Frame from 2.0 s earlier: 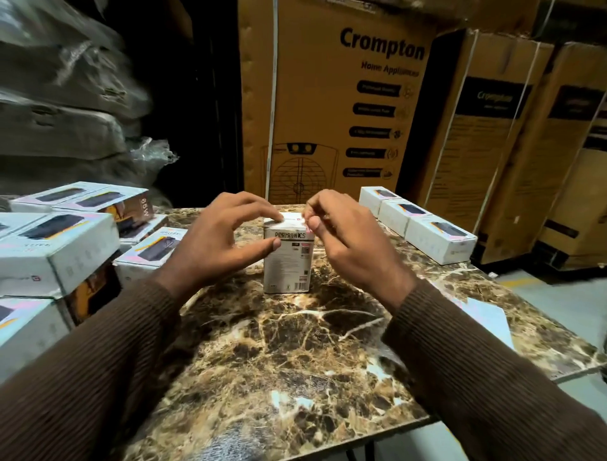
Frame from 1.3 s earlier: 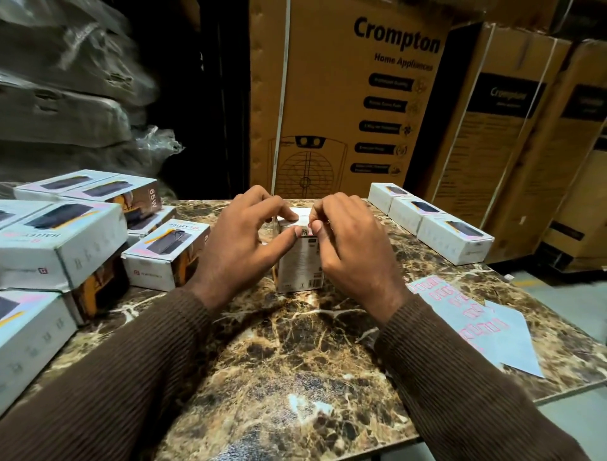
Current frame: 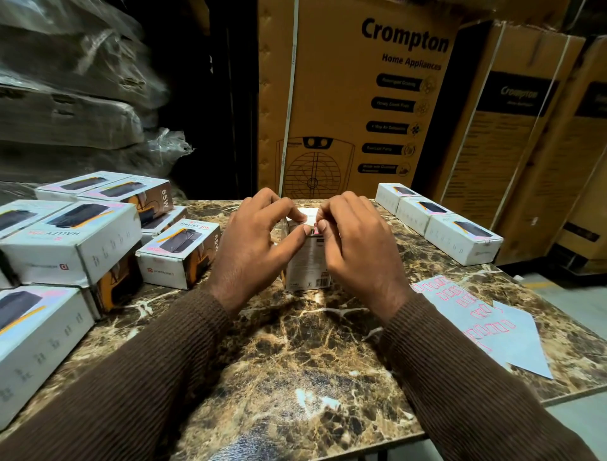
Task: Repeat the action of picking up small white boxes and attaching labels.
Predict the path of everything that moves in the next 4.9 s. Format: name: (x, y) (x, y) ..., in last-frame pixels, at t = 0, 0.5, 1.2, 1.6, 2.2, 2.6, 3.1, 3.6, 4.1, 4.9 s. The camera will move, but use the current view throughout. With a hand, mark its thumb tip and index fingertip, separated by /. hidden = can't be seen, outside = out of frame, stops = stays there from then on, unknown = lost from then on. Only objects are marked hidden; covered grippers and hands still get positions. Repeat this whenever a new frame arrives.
left hand: (309, 223)/(300, 221) (308, 224)/(299, 221) (312, 228)/(299, 222) (309, 229)/(299, 221) (304, 232)/(299, 221) (304, 233)/(297, 220) (304, 233)/(298, 220) (304, 233)/(297, 221) (296, 236)/(294, 206) (284, 231)/(283, 226)
right hand: (327, 223)/(325, 219) (321, 219)/(323, 215) (319, 224)/(320, 218) (326, 223)/(319, 219) (316, 227)/(317, 214) (318, 228)/(318, 223) (321, 221)/(321, 220) (320, 216)/(320, 210) (332, 217)/(334, 208) (333, 232)/(329, 226)

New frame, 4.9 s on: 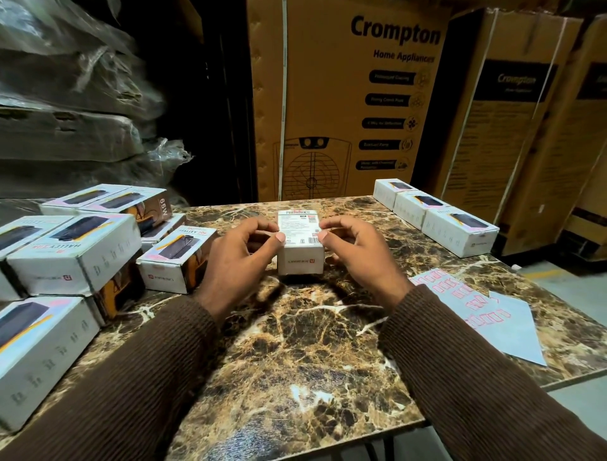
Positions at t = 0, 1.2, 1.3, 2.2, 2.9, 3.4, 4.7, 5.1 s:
small red-bordered label: hidden hidden hidden hidden hidden (473, 305) (465, 286) (397, 245)
left hand: (277, 232)/(276, 228) (275, 229)/(274, 212) (276, 230)/(275, 214) (292, 239)/(294, 218) (465, 328)/(454, 303) (464, 332)/(451, 309) (454, 328)/(443, 306) (431, 296)/(427, 286)
right hand: (325, 231)/(322, 225) (330, 224)/(325, 213) (330, 223)/(325, 212) (365, 200)/(357, 186) (479, 301)/(469, 297) (483, 299)/(471, 301) (467, 284)/(467, 286) (400, 240)/(401, 244)

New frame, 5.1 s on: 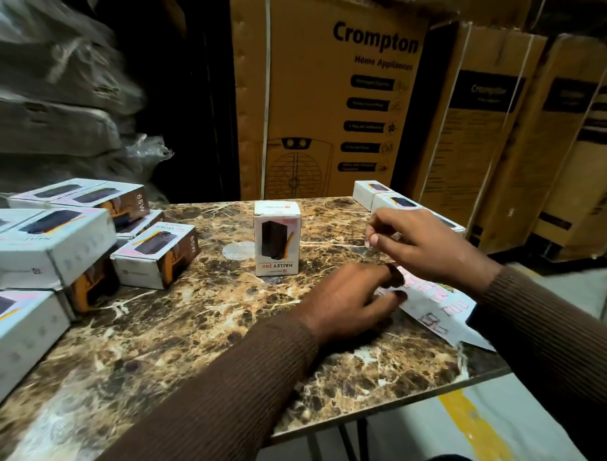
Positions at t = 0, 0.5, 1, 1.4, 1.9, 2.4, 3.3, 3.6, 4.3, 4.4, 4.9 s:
small red-bordered label: (368, 242) (290, 213) (280, 215) stops
left hand: (398, 290)/(396, 281) (265, 220)/(259, 199) (264, 219)/(262, 210) (269, 209)/(262, 214) (274, 213)/(263, 215) (272, 214)/(263, 216) (270, 216)/(260, 217) (272, 216)/(261, 217) (267, 221)/(261, 216) (267, 222)/(262, 216) (263, 228)/(263, 212)
right hand: (371, 237)/(372, 241) (291, 207)/(292, 210) (284, 207)/(285, 209) (279, 206)/(281, 204) (279, 201)/(281, 203) (283, 213)/(280, 207) (283, 213)/(282, 211) (281, 212)/(280, 205) (281, 212)/(279, 210) stops

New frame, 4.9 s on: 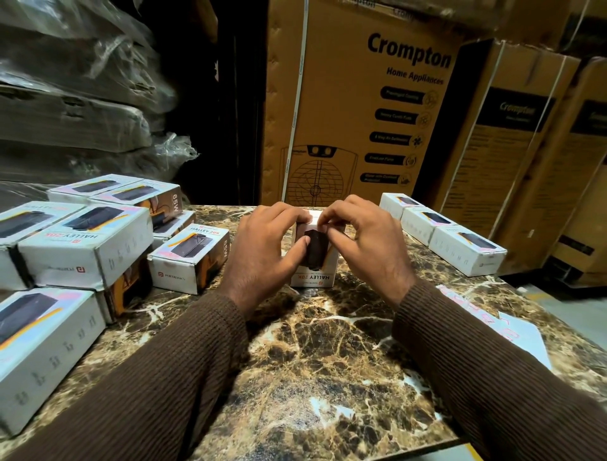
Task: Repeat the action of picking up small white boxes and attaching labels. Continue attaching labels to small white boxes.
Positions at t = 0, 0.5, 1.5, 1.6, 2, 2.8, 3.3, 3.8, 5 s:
small white product box: (315, 250) (326, 243) (328, 265) (333, 269) (339, 263) (380, 216) (383, 209) hidden (388, 207)
small white product box: (190, 258) (190, 258) (190, 258) (190, 258) (190, 258) (190, 258) (190, 258) (190, 258) (262, 263)
left hand: (306, 237)/(305, 220) (311, 248)/(289, 207) (307, 245)/(299, 227) (306, 244)/(297, 228) (362, 290)/(334, 285) (386, 233)/(376, 218) (390, 227)/(384, 211) (358, 210)/(350, 205) (238, 250)/(242, 243)
right hand: (326, 222)/(323, 220) (349, 226)/(351, 218) (343, 252)/(344, 240) (347, 251)/(350, 247) (353, 250)/(364, 259) (399, 216)/(392, 214) (414, 205)/(395, 201) (373, 208)/(361, 210) (282, 243)/(277, 247)

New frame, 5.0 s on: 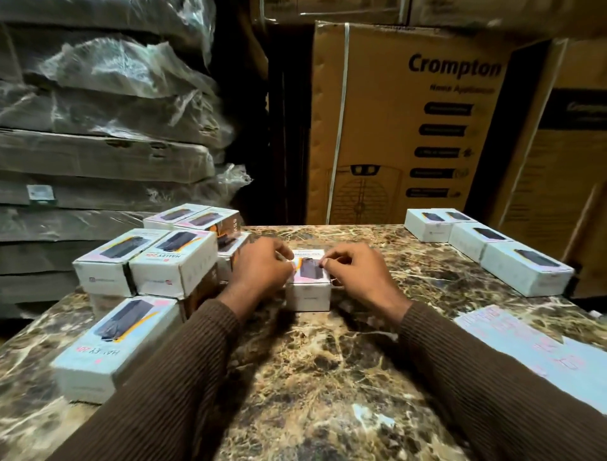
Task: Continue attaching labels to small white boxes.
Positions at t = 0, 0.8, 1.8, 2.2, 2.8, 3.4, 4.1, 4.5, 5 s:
small white product box: (308, 278) (358, 260) (364, 265) (367, 272) stops
left hand: (288, 267)/(291, 261) (351, 268)/(350, 247) (362, 247)/(357, 239) (376, 252)/(366, 238) (343, 243)/(352, 241) (360, 247)/(356, 231) (499, 370)/(499, 335) (519, 375)/(513, 344) (516, 379)/(511, 347)
right hand: (326, 260)/(322, 265) (378, 265)/(379, 258) (399, 231)/(382, 234) (406, 232)/(393, 226) (396, 240)/(394, 239) (400, 237)/(400, 235) (525, 311)/(510, 308) (516, 311)/(498, 313) (510, 320)/(498, 325)

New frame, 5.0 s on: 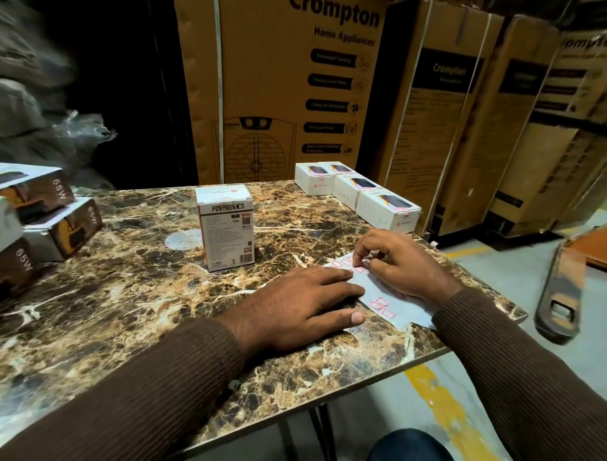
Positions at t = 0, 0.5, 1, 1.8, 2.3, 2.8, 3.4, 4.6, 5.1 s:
small red-bordered label: hidden (360, 268) (359, 264) (359, 256) (342, 238) (230, 194) (228, 199) (229, 202) (231, 203)
left hand: (359, 312)/(363, 284) (360, 313)/(362, 285) (359, 313)/(363, 285) (357, 316)/(365, 278) (205, 201)/(201, 177) (209, 207)/(210, 196) (209, 206)/(212, 195) (204, 211)/(210, 195) (206, 211)/(211, 195)
right hand: (369, 260)/(358, 265) (370, 259)/(362, 265) (359, 257)/(358, 263) (364, 244)/(361, 253) (340, 227)/(341, 238) (235, 185)/(232, 193) (234, 189)/(231, 193) (238, 200)/(232, 194) (240, 201)/(232, 198)

